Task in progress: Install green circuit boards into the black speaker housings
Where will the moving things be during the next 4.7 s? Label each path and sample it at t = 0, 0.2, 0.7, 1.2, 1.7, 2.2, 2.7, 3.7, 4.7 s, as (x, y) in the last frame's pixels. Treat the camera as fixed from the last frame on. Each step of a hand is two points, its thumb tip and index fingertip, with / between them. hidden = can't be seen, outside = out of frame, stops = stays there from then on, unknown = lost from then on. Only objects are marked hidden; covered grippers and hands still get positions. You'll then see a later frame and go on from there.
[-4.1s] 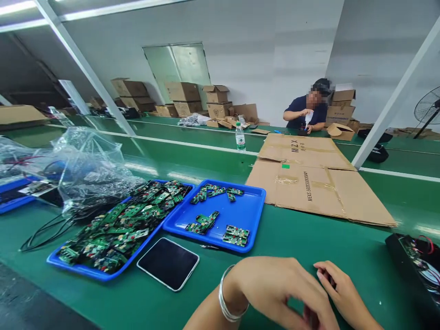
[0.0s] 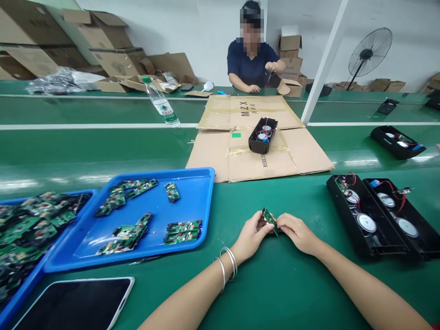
green circuit board: (270, 220) (270, 223) (251, 216) (234, 207) (236, 210) (214, 198) (236, 210) (248, 213) (255, 225)
black speaker housing: (263, 135) (263, 135) (263, 135) (264, 149) (269, 166) (288, 218) (289, 231) stops
left hand: (274, 225)/(272, 221) (277, 229)/(274, 224) (262, 212)/(260, 213) (236, 202)/(243, 196) (238, 209)/(244, 198) (226, 191)/(221, 194) (242, 206)/(246, 204) (253, 216)/(252, 206) (251, 217)/(256, 206)
right hand: (281, 226)/(277, 233) (283, 228)/(281, 238) (267, 167)/(263, 168) (264, 166)/(262, 165) (281, 175)/(273, 179) (270, 239)/(267, 239) (260, 213)/(258, 217) (257, 218)/(264, 231) (259, 222)/(259, 233)

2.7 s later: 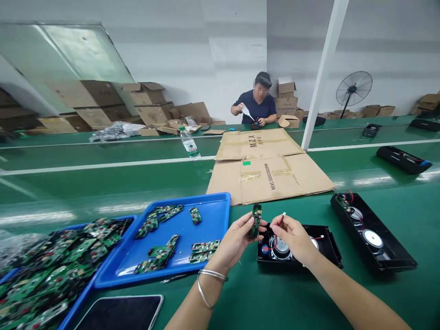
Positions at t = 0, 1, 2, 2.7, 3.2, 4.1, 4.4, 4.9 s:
green circuit board: (256, 221) (264, 224) (270, 232) (285, 249) (286, 242) (287, 242) (288, 243) (291, 245)
left hand: (259, 219)/(261, 218) (268, 227)/(267, 220) (267, 226)/(270, 219) (295, 256)/(290, 241) (292, 247)/(289, 232) (287, 249)/(291, 237) (287, 248)/(292, 238) (290, 249)/(297, 244)
right hand: (273, 225)/(272, 229) (271, 231)/(278, 242) (273, 232)/(274, 244) (307, 260)/(303, 267) (301, 248)/(298, 254) (298, 247)/(294, 251) (297, 247)/(295, 253) (296, 246)/(292, 245)

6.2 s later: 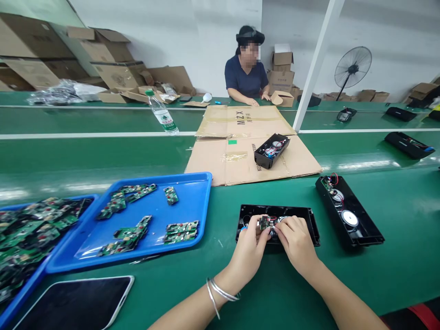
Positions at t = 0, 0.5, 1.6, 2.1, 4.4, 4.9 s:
green circuit board: (266, 223) (267, 225) (270, 225) (271, 225) (395, 217) (416, 225)
black speaker housing: (278, 224) (278, 224) (278, 224) (278, 224) (420, 224) (376, 211)
black speaker housing: (272, 150) (272, 150) (272, 150) (272, 150) (274, 149) (273, 193)
left hand: (270, 228)/(270, 221) (270, 229)/(274, 221) (268, 227)/(272, 221) (269, 228)/(273, 222) (272, 163)/(263, 155) (262, 213)/(251, 210)
right hand: (278, 227)/(275, 231) (277, 228)/(279, 232) (273, 232)/(276, 225) (275, 228)/(276, 224) (392, 223)/(408, 221) (393, 269)/(387, 248)

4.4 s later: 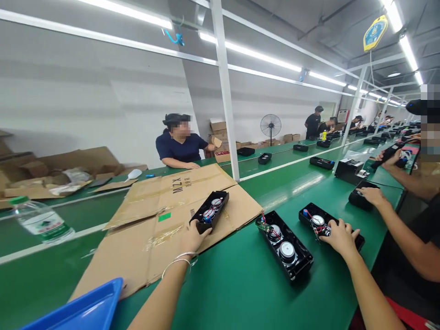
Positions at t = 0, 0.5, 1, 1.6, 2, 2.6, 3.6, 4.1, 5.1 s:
black speaker housing: (330, 228) (279, 243) (279, 243) (279, 243) (279, 243) (279, 243) (279, 243) (279, 243) hidden
black speaker housing: (210, 212) (206, 268) outside outside stops
left hand: (211, 228)/(200, 223) (193, 305)/(181, 310) outside outside outside outside outside outside outside
right hand: (323, 235)/(330, 227) (322, 288)/(314, 269) unknown

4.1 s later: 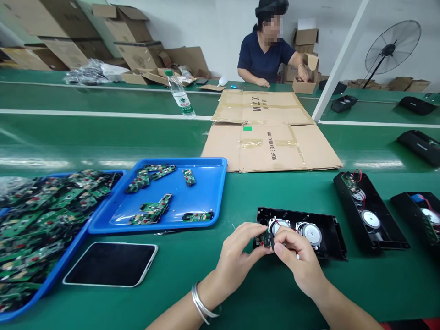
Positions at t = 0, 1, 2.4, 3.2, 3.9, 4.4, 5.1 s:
green circuit board: (267, 238) (266, 251) (247, 228) (264, 237) (266, 244) (241, 266) (284, 233)
left hand: (270, 248)/(269, 232) (277, 263)/(269, 239) (251, 218)/(256, 214) (266, 250)/(271, 227) (272, 262)/(275, 235) (246, 265)/(248, 258) (287, 239)/(282, 226)
right hand: (275, 243)/(277, 256) (276, 244)/(275, 256) (287, 235)/(279, 229) (278, 243)/(277, 256) (275, 245)/(274, 259) (320, 243)/(315, 243) (303, 235)/(301, 238)

